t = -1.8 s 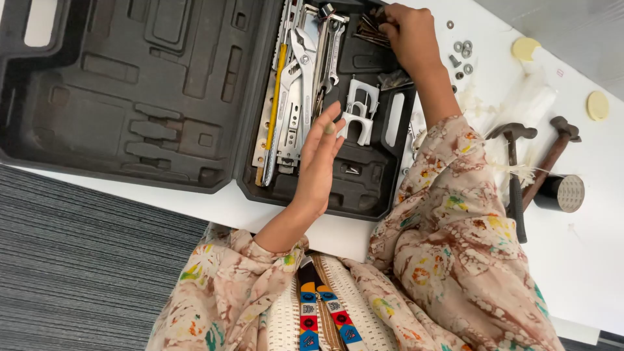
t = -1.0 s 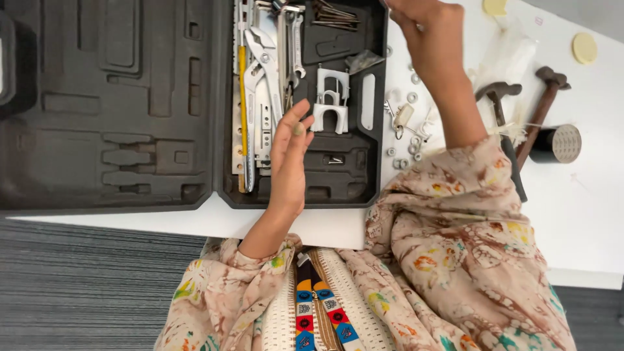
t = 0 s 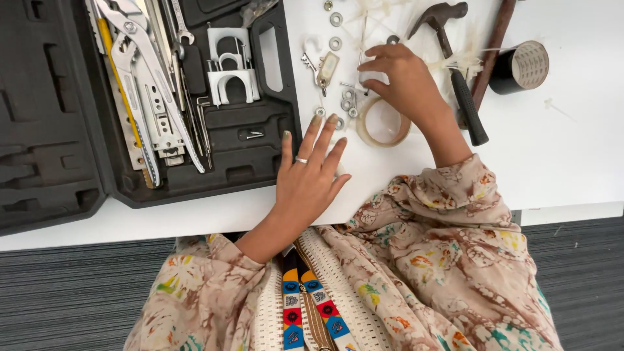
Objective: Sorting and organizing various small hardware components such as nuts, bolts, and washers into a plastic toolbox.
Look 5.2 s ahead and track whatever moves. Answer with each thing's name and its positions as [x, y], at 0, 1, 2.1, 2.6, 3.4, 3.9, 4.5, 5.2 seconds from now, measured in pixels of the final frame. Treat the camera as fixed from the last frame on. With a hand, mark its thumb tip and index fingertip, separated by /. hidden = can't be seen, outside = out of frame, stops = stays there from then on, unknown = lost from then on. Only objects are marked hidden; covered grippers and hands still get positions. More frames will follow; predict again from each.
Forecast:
white plastic cylinder: [335, 166] [344, 148] [245, 183] [245, 182] [323, 132] [312, 136] stops
left hand: [349, 179]/[341, 143] [325, 213]/[293, 186] [247, 247]/[191, 214] [236, 247]/[198, 212] [235, 239]/[208, 209] [232, 237]/[209, 205] [230, 236]/[213, 205] [236, 220]/[219, 190]
right hand: [366, 87]/[362, 73] [340, 154]/[338, 130] [251, 193]/[245, 180] [263, 191]/[242, 184] [319, 141]/[323, 128] [302, 163]/[304, 154] [319, 151]/[318, 137] [365, 79]/[375, 66]

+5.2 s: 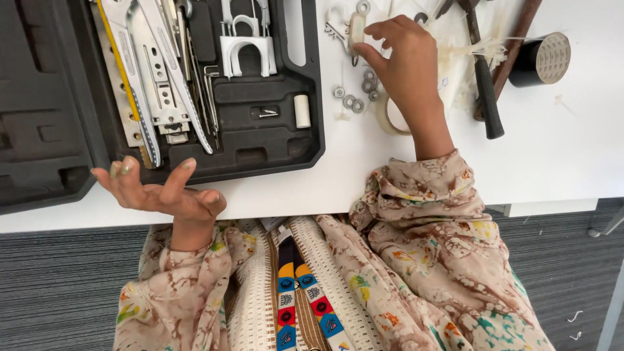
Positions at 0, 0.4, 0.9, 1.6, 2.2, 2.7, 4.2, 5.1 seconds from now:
silver nut: [338, 93] [338, 93] [338, 93] [340, 97] [342, 103] [294, 94] hidden hidden
silver nut: [374, 96] [382, 89] [363, 83] [355, 74] [346, 82] [306, 98] hidden hidden
left hand: [207, 199]/[187, 164] [215, 196]/[196, 160] [316, 117]/[315, 100] [320, 81]/[325, 84] [347, 110]/[339, 102] [286, 109]/[273, 83] [243, 112]/[241, 83] [216, 145]/[209, 141]
right hand: [358, 47]/[369, 33] [375, 97]/[373, 85] [365, 90]/[359, 78] [369, 73]/[362, 63] [353, 86]/[352, 75] [307, 85]/[295, 80] [257, 115]/[243, 101] [287, 152]/[291, 151]

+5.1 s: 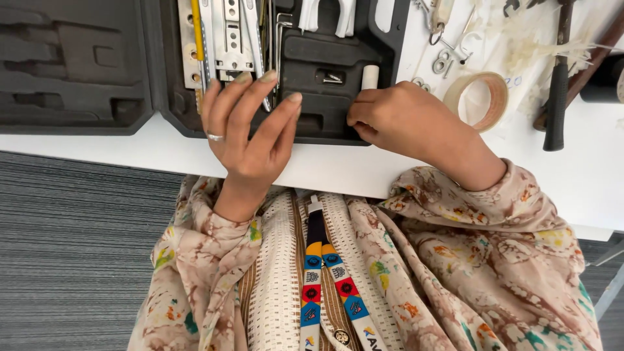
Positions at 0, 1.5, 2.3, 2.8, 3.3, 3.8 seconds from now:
small white cable clip with nail: hidden [490, 45] [502, 60] hidden hidden hidden
left hand: [295, 101]/[294, 94] [278, 122]/[285, 130] [279, 118]/[290, 127] [292, 115]/[302, 120] [292, 115]/[299, 122] [284, 117]/[295, 126]
right hand: [359, 123]/[363, 123] [478, 58]/[493, 32] [494, 65]/[497, 59] outside unknown

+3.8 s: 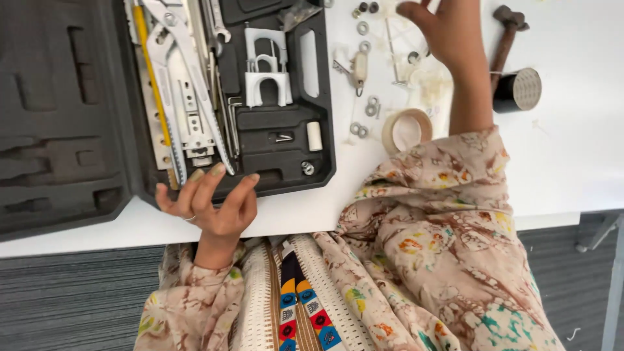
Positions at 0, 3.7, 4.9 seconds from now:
left hand: [247, 176]/[257, 182] [253, 173]/[252, 166] [247, 176]/[250, 168]

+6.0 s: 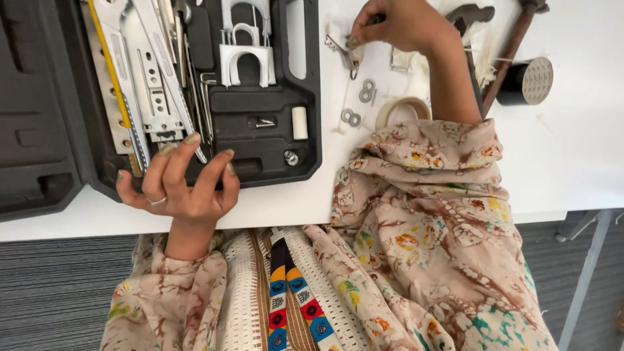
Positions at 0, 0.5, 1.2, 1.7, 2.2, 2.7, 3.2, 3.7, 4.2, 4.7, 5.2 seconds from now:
key with cream tag: [353, 55] [353, 55] [357, 64] [361, 62] [357, 72] stops
bunch of dark nuts: hidden hidden hidden hidden hidden hidden [316, 143] [306, 152] [296, 160] [286, 168] [287, 166]
left hand: [228, 165]/[228, 160] [227, 167]/[228, 162] [221, 169]/[221, 159] [222, 168]/[224, 162] [221, 166]/[222, 162] [219, 167]/[219, 158] [226, 170]/[207, 161] [222, 169]/[215, 158] [218, 164]/[215, 156] stops
right hand: [355, 35]/[355, 31] [374, 68]/[370, 64] [394, 64]/[377, 42] [359, 84]/[354, 77] [340, 92]/[341, 85] [454, 6]/[453, 10] [313, 152]/[300, 149] [294, 168]/[283, 167] [289, 173]/[279, 166] [286, 171]/[279, 162] [297, 168]/[286, 163]

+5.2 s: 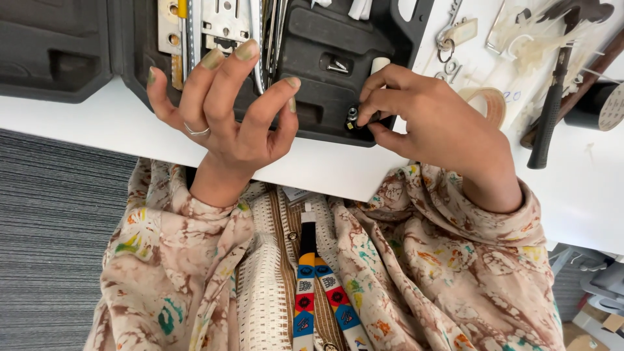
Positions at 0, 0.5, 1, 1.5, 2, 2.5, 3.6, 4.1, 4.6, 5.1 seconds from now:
pair of silver washers: [450, 80] [450, 80] [450, 80] [450, 80] [450, 80] [450, 80] [442, 82] [451, 75] [443, 35] [419, 41]
left hand: [289, 98]/[292, 86] [309, 111]/[313, 105] [356, 151]/[343, 143] [318, 140]/[319, 123] [300, 125]/[289, 92] [289, 137]/[268, 119] [309, 141]/[311, 142] [431, 109]/[441, 80] [440, 36]/[448, 15] [419, 28]/[429, 22]
right hand: [374, 129]/[364, 119] [368, 126]/[361, 117] [380, 127]/[375, 117] [374, 132]/[367, 126] [405, 112]/[400, 106] [495, 74]/[503, 56] [440, 93]/[442, 72] [449, 79]/[462, 69] [468, 61]/[484, 47] [429, 90]/[438, 82]

